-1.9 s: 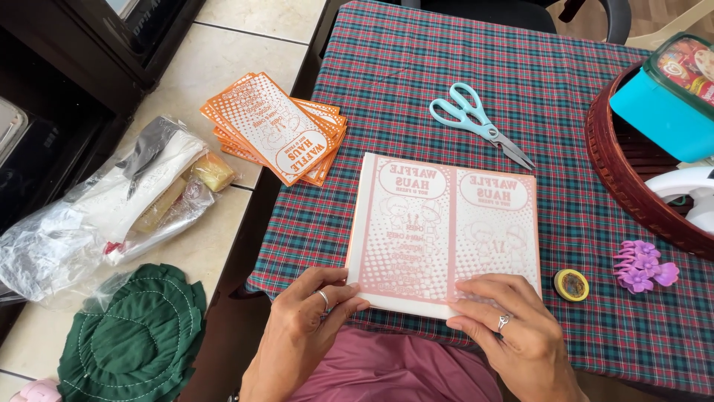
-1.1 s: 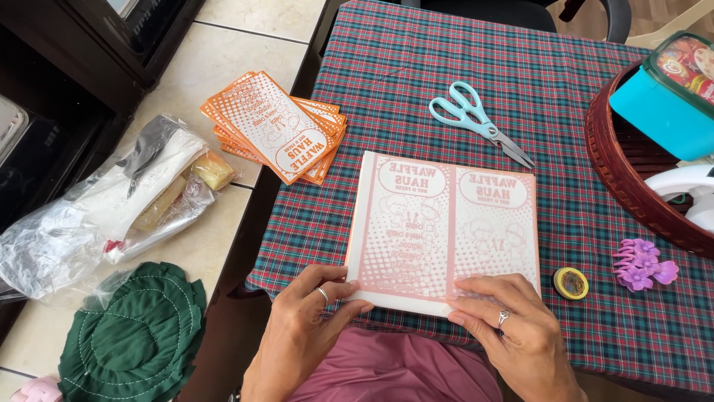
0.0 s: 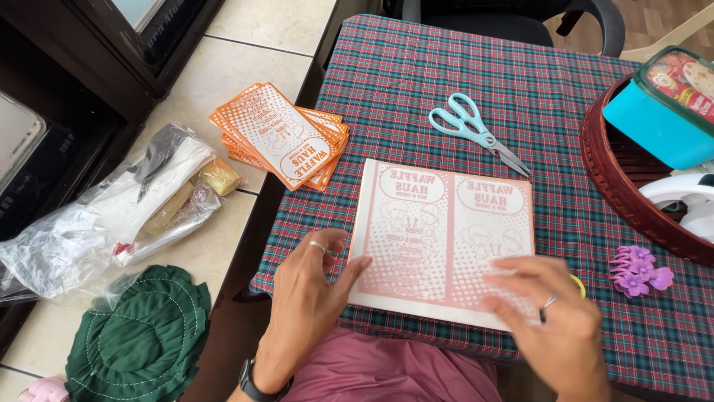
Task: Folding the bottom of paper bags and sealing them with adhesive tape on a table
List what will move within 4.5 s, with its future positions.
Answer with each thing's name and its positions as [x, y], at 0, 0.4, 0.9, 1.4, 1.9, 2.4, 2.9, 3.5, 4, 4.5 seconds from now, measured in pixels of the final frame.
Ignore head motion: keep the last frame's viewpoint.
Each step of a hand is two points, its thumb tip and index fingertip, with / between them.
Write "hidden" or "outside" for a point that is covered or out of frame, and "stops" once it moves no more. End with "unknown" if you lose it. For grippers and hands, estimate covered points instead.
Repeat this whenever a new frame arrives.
printed Waffle Haus paper sheet: [445, 245] [445, 245] [447, 241] [448, 243] [451, 240] [504, 238] [510, 213] [501, 217] [475, 207] [453, 224]
left hand: [366, 260]/[341, 240] [378, 256]/[350, 220] [380, 256]/[355, 224] [379, 254]/[362, 223] [376, 233]/[373, 214] [372, 221]/[376, 214] [434, 237]/[428, 228] [427, 234]/[419, 211] [428, 240]/[372, 187] [420, 284]/[424, 289]
right hand: [483, 300]/[487, 282] [462, 227]/[469, 172] [457, 229]/[461, 176] [456, 230]/[461, 178] [456, 229]/[458, 179] [557, 236]/[566, 198] [538, 253]/[563, 239] [517, 258]/[537, 240] [526, 271]/[530, 250] [536, 268]/[564, 239]

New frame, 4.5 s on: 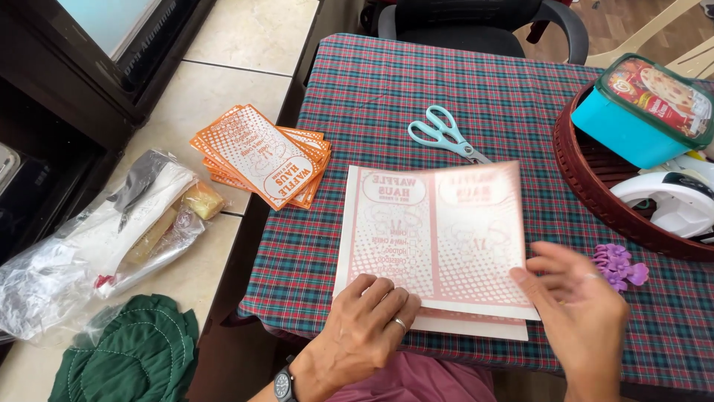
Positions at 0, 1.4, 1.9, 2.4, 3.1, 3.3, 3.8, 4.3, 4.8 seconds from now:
left hand: [403, 299]/[407, 303] [360, 308]/[347, 302] [358, 297]/[347, 303] [357, 300]/[345, 307] [357, 301]/[346, 307] [355, 300]/[345, 308] [355, 303]/[329, 293] [378, 339]/[385, 311] [376, 340]/[387, 312]
right hand: [516, 274]/[540, 244] [429, 313]/[429, 313] [429, 311]/[432, 311] [430, 319]/[432, 315] [425, 315]/[423, 309] [425, 313]/[424, 311] [423, 313]/[423, 309] [419, 313]/[426, 311] [419, 315]/[433, 315]

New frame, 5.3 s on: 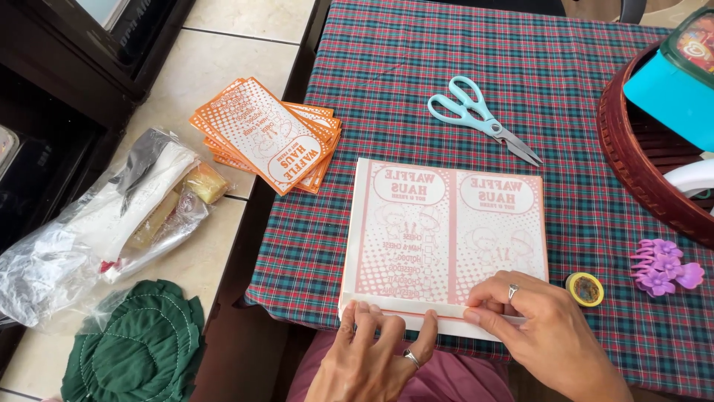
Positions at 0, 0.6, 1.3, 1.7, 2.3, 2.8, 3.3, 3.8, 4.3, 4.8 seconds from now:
small yellow tape roll: [585, 289] [585, 289] [585, 289] [585, 289] [605, 300] [540, 322] [491, 327] [445, 314] [442, 320] [398, 311]
left hand: [402, 339]/[430, 314] [411, 329]/[459, 305] [390, 318]/[460, 306] [384, 317]/[458, 306] [399, 326]/[458, 308] [406, 331]/[455, 307] [412, 337]/[455, 308] [409, 344]/[413, 310] [407, 345]/[415, 310] [424, 342]/[404, 307]
right hand: [466, 314]/[474, 314] [492, 315]/[499, 314] [513, 314]/[523, 315] [536, 315]/[548, 302] [588, 310]/[618, 284] [536, 334]/[525, 307] [485, 343]/[483, 317] [444, 329]/[432, 302] [436, 340]/[456, 278] [438, 334]/[435, 308]

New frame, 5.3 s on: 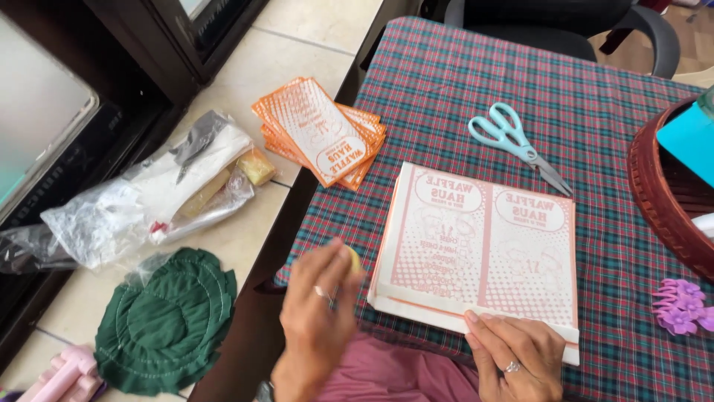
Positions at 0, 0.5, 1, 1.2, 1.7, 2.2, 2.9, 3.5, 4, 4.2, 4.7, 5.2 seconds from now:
printed Waffle Haus paper sheet: [482, 249] [485, 244] [485, 248] [483, 251] [487, 253] [474, 229] [476, 233] [472, 229] stops
left hand: [359, 271]/[348, 252] [353, 262]/[348, 242] [404, 294]/[398, 287] [398, 294]/[377, 314] [430, 322]/[444, 301] [473, 312]/[470, 299] [525, 336]/[494, 314] [520, 311]/[498, 311] [519, 311]/[495, 308] [517, 310]/[494, 309] [516, 308]/[513, 298] [515, 306]/[516, 290]
right hand: [468, 326]/[469, 317] [471, 320]/[468, 309] [462, 332]/[465, 311] [458, 333]/[463, 312] [491, 326]/[466, 312] [534, 312]/[525, 295] [534, 330]/[536, 330] [543, 326]/[544, 326] [539, 323]/[544, 331] [537, 322]/[545, 331] [534, 321]/[545, 331] [558, 351]/[539, 343]

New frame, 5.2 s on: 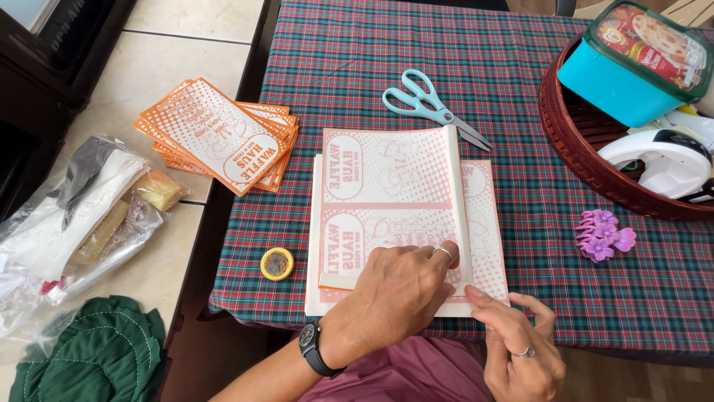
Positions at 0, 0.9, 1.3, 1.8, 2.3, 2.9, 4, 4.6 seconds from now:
left hand: [448, 279]/[447, 263] [342, 290]/[326, 290] [340, 286]/[324, 291] [339, 286]/[316, 278] [343, 327]/[359, 291] [253, 260]/[264, 246] [376, 330]/[381, 306] [414, 321]/[408, 300]
right hand: [489, 316]/[472, 312] [422, 330]/[426, 295] [426, 321]/[424, 294] [439, 319]/[429, 293] [431, 315]/[414, 300] [429, 311]/[417, 297] [441, 316]/[418, 299] [477, 334]/[468, 301]

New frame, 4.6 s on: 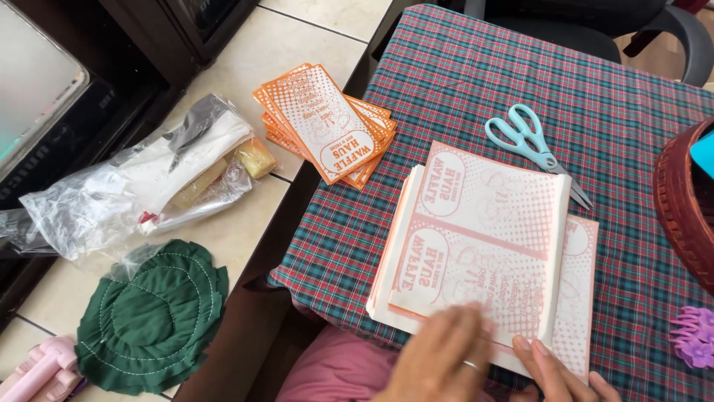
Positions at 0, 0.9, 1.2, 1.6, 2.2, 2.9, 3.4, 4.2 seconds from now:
printed Waffle Haus paper sheet: [485, 242] [476, 234] [477, 231] [477, 230] [484, 236] [469, 246] [467, 257] [432, 297]
small yellow tape roll: hidden hidden hidden [448, 299] [518, 340] [644, 373] [562, 363] [623, 310]
left hand: [490, 351]/[488, 328] [380, 286]/[378, 266] [454, 338]/[465, 311] [426, 327]/[454, 301] [483, 353]/[466, 317] [472, 360]/[443, 322] [513, 382]/[521, 374] [488, 399]/outside
right hand: [546, 385]/[541, 347] [526, 367]/[523, 341] [536, 366]/[527, 343] [508, 361]/[528, 329] [493, 346]/[509, 336] [604, 350]/[625, 354] [523, 351]/[538, 343] [590, 293]/[599, 299]

